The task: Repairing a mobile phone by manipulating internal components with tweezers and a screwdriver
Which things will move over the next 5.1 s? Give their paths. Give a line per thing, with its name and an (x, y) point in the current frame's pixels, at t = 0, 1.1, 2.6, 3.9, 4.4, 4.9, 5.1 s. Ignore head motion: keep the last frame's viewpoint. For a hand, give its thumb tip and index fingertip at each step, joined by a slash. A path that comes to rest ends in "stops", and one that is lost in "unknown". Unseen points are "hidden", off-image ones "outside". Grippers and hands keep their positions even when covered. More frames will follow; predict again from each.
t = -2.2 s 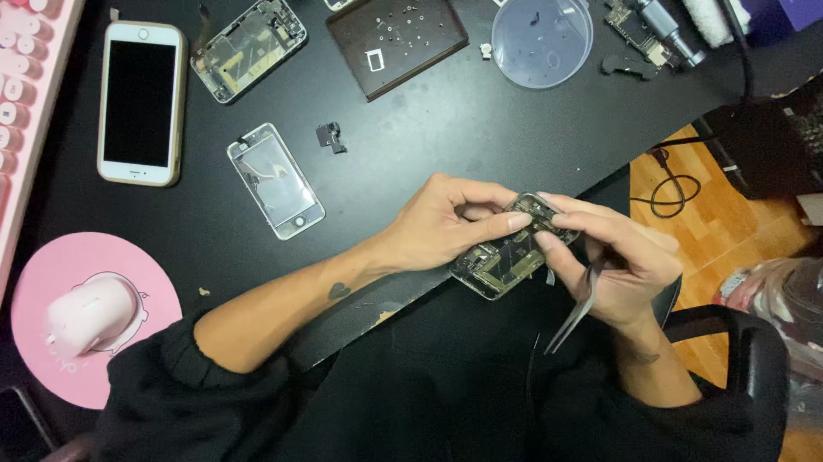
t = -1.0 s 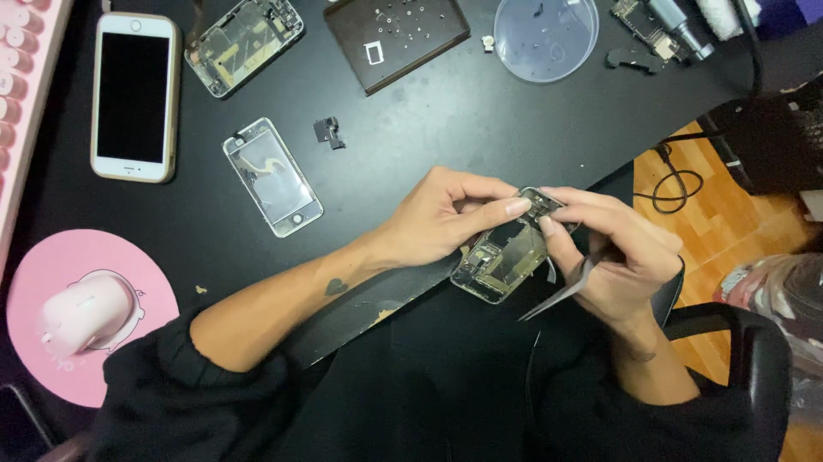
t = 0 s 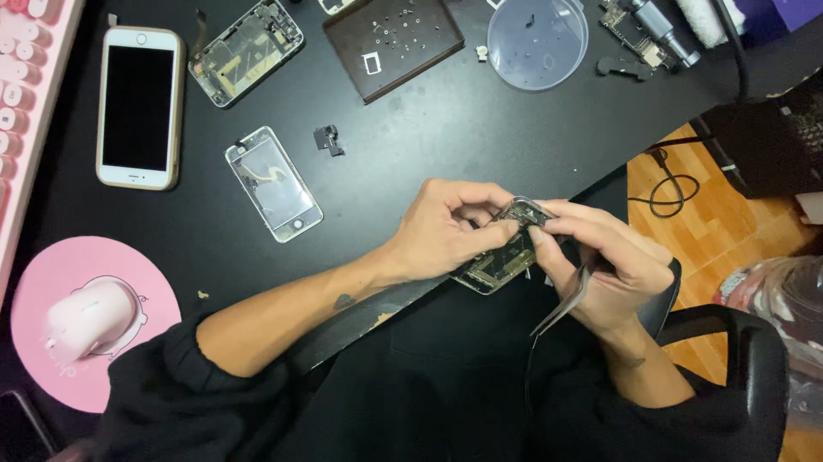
curved metal tweezers: (567, 302) (566, 302) (583, 330) (594, 333) (599, 316) (602, 314) (606, 316)
left hand: (516, 225)/(525, 221) (515, 233)/(526, 221) (525, 243)/(532, 237) (524, 246)/(536, 237) (532, 258)/(541, 236) (527, 243)/(540, 225) (527, 243)/(542, 225)
right hand: (534, 225)/(542, 220) (533, 225)/(543, 221) (540, 238)/(547, 235) (543, 242)/(556, 247) (551, 235)/(565, 241) stops

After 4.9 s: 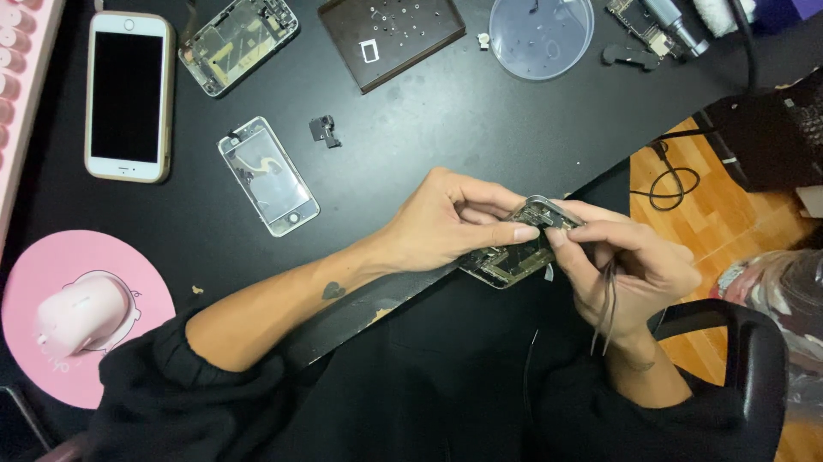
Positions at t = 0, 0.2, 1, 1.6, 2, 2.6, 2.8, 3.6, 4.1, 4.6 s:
opened phone chassis: (517, 244) (518, 244) (511, 249) (497, 254) (507, 247) (501, 252) (503, 250) (501, 254) stops
curved metal tweezers: (604, 309) (609, 312) (610, 299) (604, 244) (624, 218) (600, 223) (605, 222) (611, 207) (600, 208) (604, 206)
left hand: (528, 237)/(542, 218) (528, 237)/(544, 218) (527, 227)/(539, 216) (517, 223)/(516, 216) (528, 233)/(531, 214) (524, 218)/(524, 214) (522, 212)/(522, 212) (513, 253)/(520, 217) (515, 247)/(523, 222) (513, 244)/(517, 218)
right hand: (552, 229)/(570, 230) (556, 229)/(570, 233) (555, 225)/(572, 221) (553, 207)/(549, 192) (547, 208)/(547, 202) (545, 205)/(540, 207) (549, 200)/(538, 203) (534, 224)/(541, 211) (530, 222)/(533, 212) (531, 222)/(532, 205)

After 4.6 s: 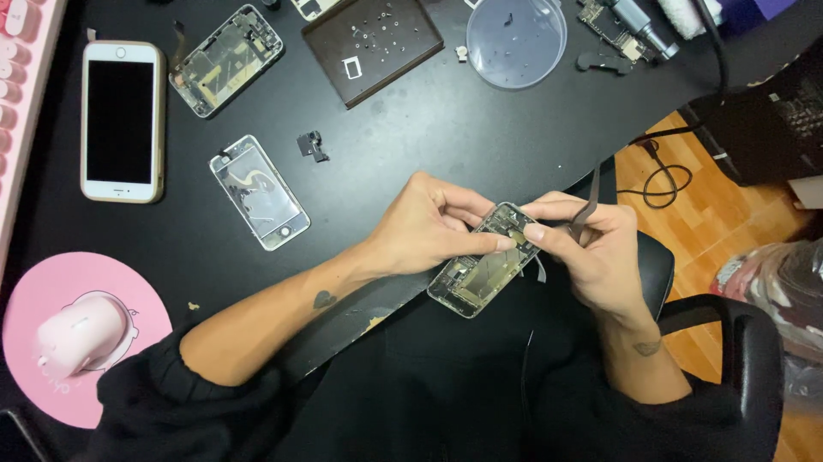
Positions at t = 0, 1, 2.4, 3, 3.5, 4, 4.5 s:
curved metal tweezers: (586, 209) (584, 211) (581, 213) (575, 209) (573, 209) (592, 209) (594, 224)
left hand: (500, 250)/(504, 224) (501, 253)/(505, 232) (500, 247)/(503, 232) (500, 252)/(504, 233) (505, 236)/(505, 235) (505, 223)/(501, 229) (509, 225)/(509, 223)
right hand: (517, 228)/(517, 211) (517, 234)/(520, 225) (513, 234)/(517, 223) (513, 232)/(523, 221) (514, 233)/(521, 223) (544, 230)/(522, 215) (522, 240)/(522, 209)

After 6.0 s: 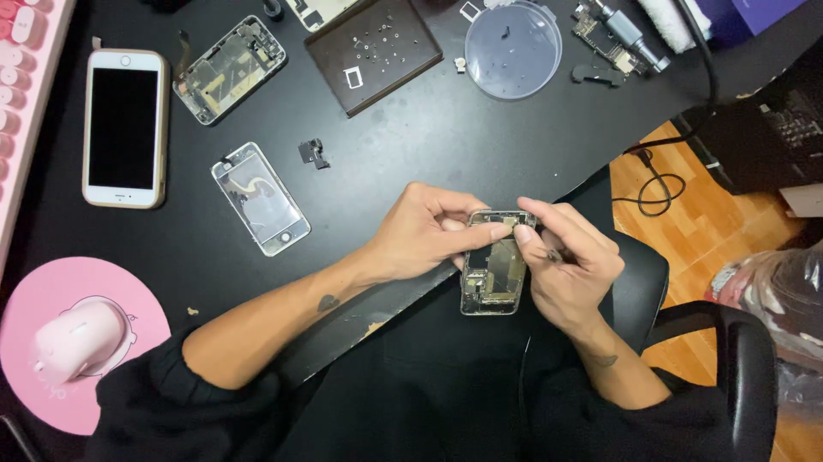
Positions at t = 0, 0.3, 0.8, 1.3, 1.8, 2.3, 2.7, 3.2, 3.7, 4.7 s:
opened phone chassis: (496, 263) (496, 263) (496, 265) (495, 265) (493, 267) (493, 271) (488, 280) (486, 277) (486, 277) (456, 203)
curved metal tweezers: (556, 255) (555, 255) (561, 251) (565, 252) (564, 251) (581, 240) (597, 236) (598, 211) (595, 219) (614, 182)
left hand: (498, 235)/(496, 234) (499, 241)/(500, 234) (496, 240)/(499, 233) (497, 243)/(502, 234) (496, 244)/(500, 237) (497, 247)/(501, 240) (499, 247)/(496, 243) (498, 243)/(495, 239) (498, 246)/(497, 241) (458, 161)/(456, 153)
right hand: (515, 218)/(520, 201) (513, 222)/(520, 208) (516, 219)/(515, 207) (514, 225)/(518, 214) (515, 227)/(516, 213) (512, 231)/(511, 222) (538, 240)/(515, 222) (539, 230)/(520, 216) (525, 232)/(518, 218) (567, 187)/(577, 197)

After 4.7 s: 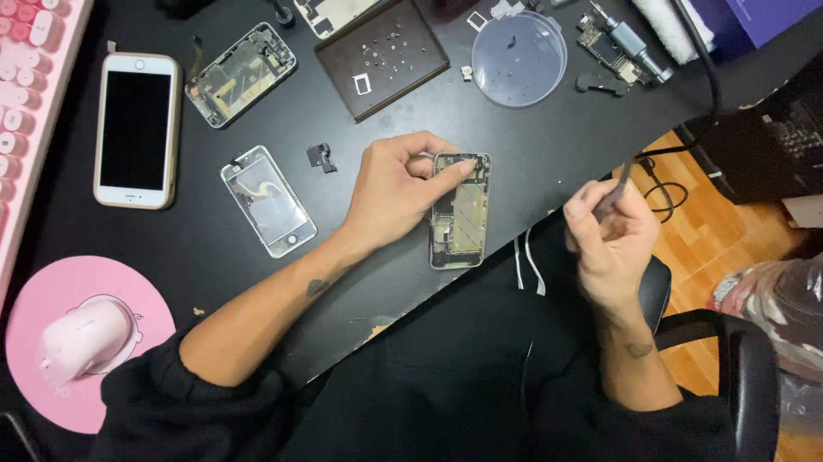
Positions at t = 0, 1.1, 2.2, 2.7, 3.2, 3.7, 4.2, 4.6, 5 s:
opened phone chassis: (459, 210) (463, 204) (461, 205) (459, 204) (458, 199) (458, 209) (488, 204) stops
curved metal tweezers: (615, 193) (597, 118) (558, 87) (559, 88) (539, 152) (535, 183) (534, 182) (529, 187) (526, 189)
tiny black phone component: (512, 42) (512, 42) (512, 42) (512, 39) (476, 114) (473, 150) (476, 147) (472, 152) (468, 155)
left hand: (462, 170)/(459, 162) (467, 165)/(458, 158) (466, 164)/(456, 160) (467, 161)/(457, 160) (446, 143)/(477, 135) (453, 150)/(481, 145) (467, 171)/(484, 133) (473, 179)/(480, 127) (474, 179)/(480, 127)
right hand: (568, 196)/(578, 206) (602, 130)/(600, 134) (566, 99)/(570, 106) (572, 101)/(568, 113) (570, 173)/(571, 165) (564, 191)/(566, 186) (562, 191)/(565, 187) (558, 199)/(558, 188) (556, 204)/(555, 189)

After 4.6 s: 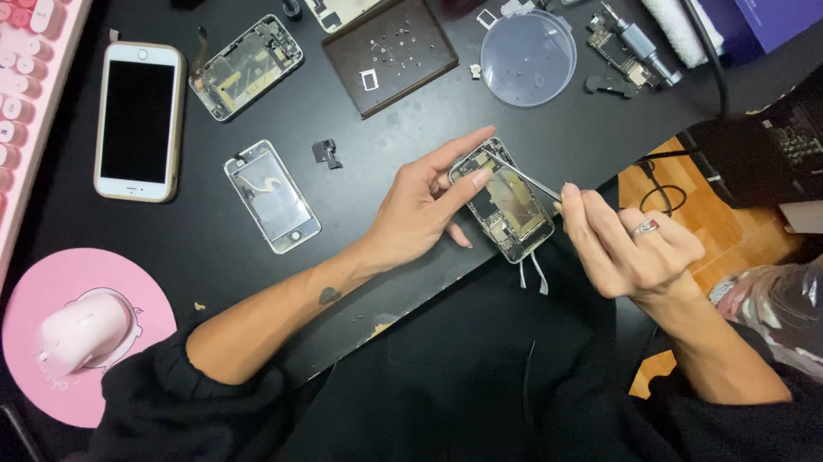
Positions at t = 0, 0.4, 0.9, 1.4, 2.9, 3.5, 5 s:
opened phone chassis: (502, 200) (501, 200) (495, 205) (494, 209) (493, 229) (495, 245) (494, 250)
curved metal tweezers: (540, 186) (537, 188) (539, 193) (550, 198) (692, 177) (643, 190) (648, 188)
left hand: (484, 177)/(491, 125) (484, 177)/(491, 125) (468, 156)/(500, 146) (467, 159)/(500, 154) (490, 179)/(512, 179) (501, 200)/(521, 211) (503, 206)/(519, 213)
right hand: (570, 199)/(568, 188) (567, 205)/(566, 189) (561, 217)/(566, 197) (570, 220)/(575, 199) (642, 213)/(627, 240) (528, 198)/(600, 238) (518, 205)/(583, 239)

